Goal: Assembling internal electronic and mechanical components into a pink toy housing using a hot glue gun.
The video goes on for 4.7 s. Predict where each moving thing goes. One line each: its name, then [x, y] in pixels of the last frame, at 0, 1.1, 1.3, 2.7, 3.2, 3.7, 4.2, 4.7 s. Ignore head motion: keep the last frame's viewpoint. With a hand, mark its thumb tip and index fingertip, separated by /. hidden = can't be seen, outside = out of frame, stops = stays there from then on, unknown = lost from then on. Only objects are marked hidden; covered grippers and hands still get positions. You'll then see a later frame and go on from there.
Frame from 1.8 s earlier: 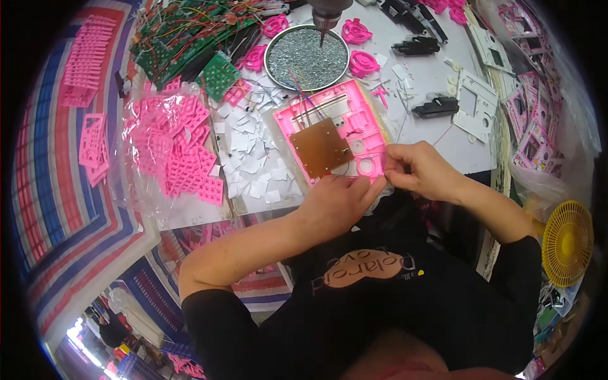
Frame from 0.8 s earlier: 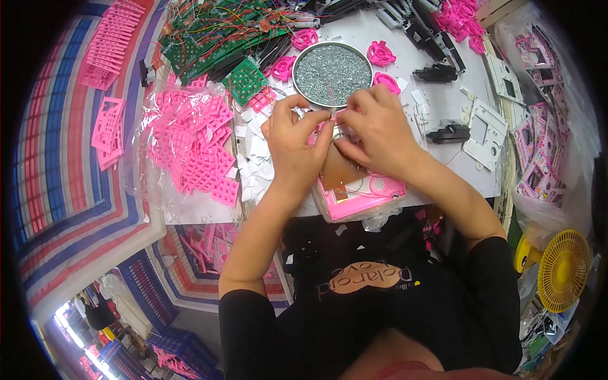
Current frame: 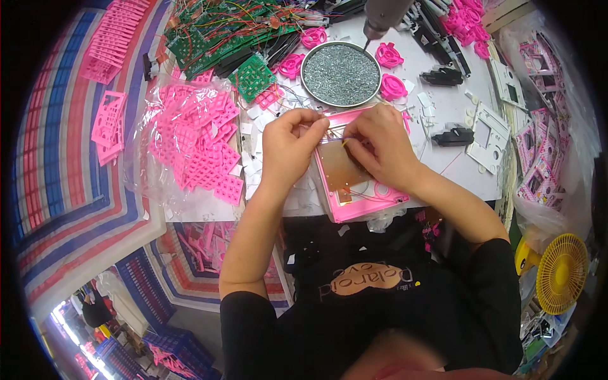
left hand: [325, 123]/[322, 118] [345, 127]/[345, 121] [346, 137]/[348, 128] [354, 134]/[347, 128] stops
right hand: [351, 140]/[352, 134] [372, 137]/[367, 123] [369, 139]/[370, 129] [377, 156]/[380, 150] [376, 150]/[374, 140] [382, 156]/[373, 147] [380, 152]/[375, 142] [382, 147]/[383, 139]

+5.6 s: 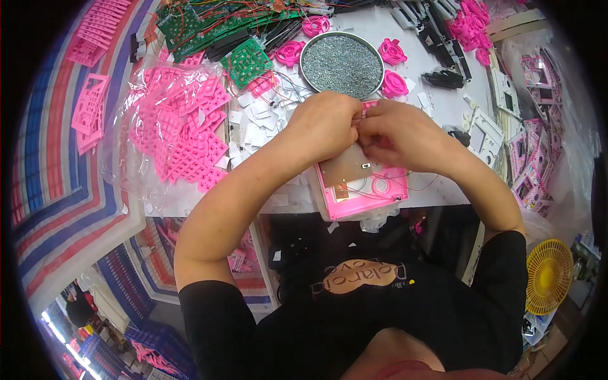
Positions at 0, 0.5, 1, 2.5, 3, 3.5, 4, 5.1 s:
left hand: [351, 129]/[349, 123] [355, 128]/[348, 123] [355, 128]/[349, 124] [355, 127]/[350, 124] [353, 134]/[350, 130] [345, 131]/[356, 125] [290, 119]/[301, 114] [334, 133]/[331, 129]
right hand: [374, 150]/[374, 143] [373, 137]/[375, 129] [377, 153]/[372, 142] [374, 152]/[368, 140] [370, 153]/[366, 137] [384, 158]/[375, 143] [384, 156]/[376, 145] [355, 139]/[345, 118]

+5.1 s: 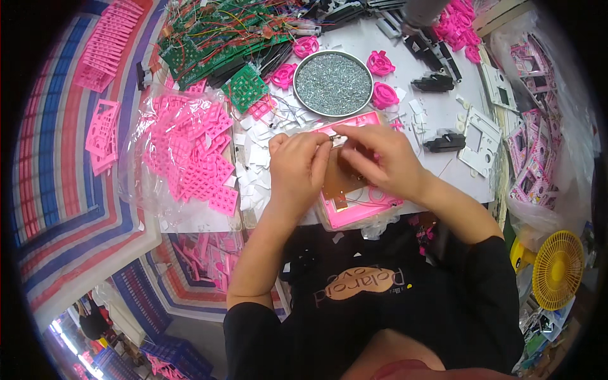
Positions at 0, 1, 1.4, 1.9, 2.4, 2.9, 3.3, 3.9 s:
black plastic mechanism: [424, 52] [416, 97] [365, 172] [351, 160] [348, 170] [347, 165] stops
gray electric screwdriver: [425, 11] [425, 11] [425, 11] [425, 11] [425, 11] [425, 11] [425, 11] [378, 23]
left hand: [329, 147]/[327, 144] [326, 157]/[325, 155] [321, 152]/[319, 150] [327, 155]/[324, 150] [330, 168]/[330, 160] [337, 157]/[332, 149] [334, 140]/[326, 134] [337, 83]/[323, 85]
right hand: [348, 152]/[338, 132] [410, 99]/[415, 83] [366, 147]/[377, 123] [369, 175]/[355, 141] [364, 180]/[347, 160] [365, 181]/[355, 161] [393, 165]/[377, 130] outside

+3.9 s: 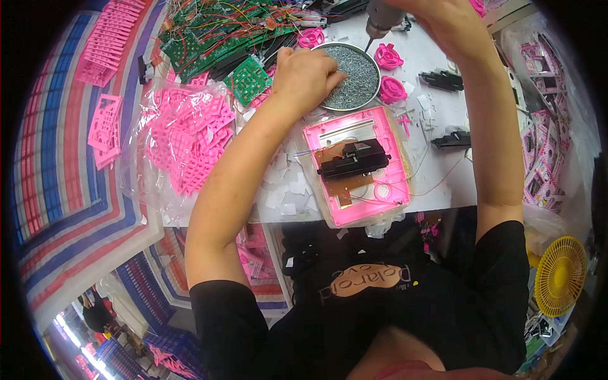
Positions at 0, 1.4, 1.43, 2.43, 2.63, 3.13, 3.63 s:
black plastic mechanism: [353, 161] [355, 162] [355, 162] [355, 167] [363, 158] [358, 127] [344, 128]
gray electric screwdriver: [384, 15] [486, 147] [479, 146] [460, 184] [448, 68] hidden hidden
left hand: [341, 77]/[327, 79] [347, 182]/[337, 152] [345, 181]/[337, 153] [351, 182]/[339, 159] [349, 181]/[337, 154] [343, 171]/[323, 137] [343, 172]/[330, 140]
right hand: outside [374, 169]/[386, 127] [364, 164]/[376, 125] [335, 185]/[341, 161] [359, 193]/[337, 101] [362, 116]/[362, 108] [363, 139]/[355, 118]

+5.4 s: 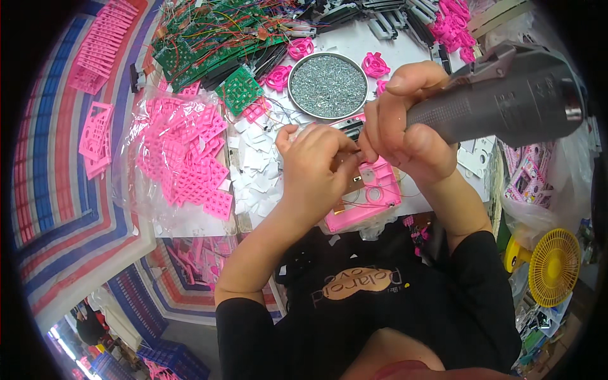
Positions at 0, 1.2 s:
pink toy housing with brown circuit board: [356, 178] [233, 287]
black plastic mechanism: [349, 131] [207, 267]
gray electric screwdriver: [489, 103] [404, 9]
left hand: [357, 157]/[351, 145] [212, 278]/[198, 257]
right hand: [405, 136]/[376, 77] [433, 95]/[431, 73]

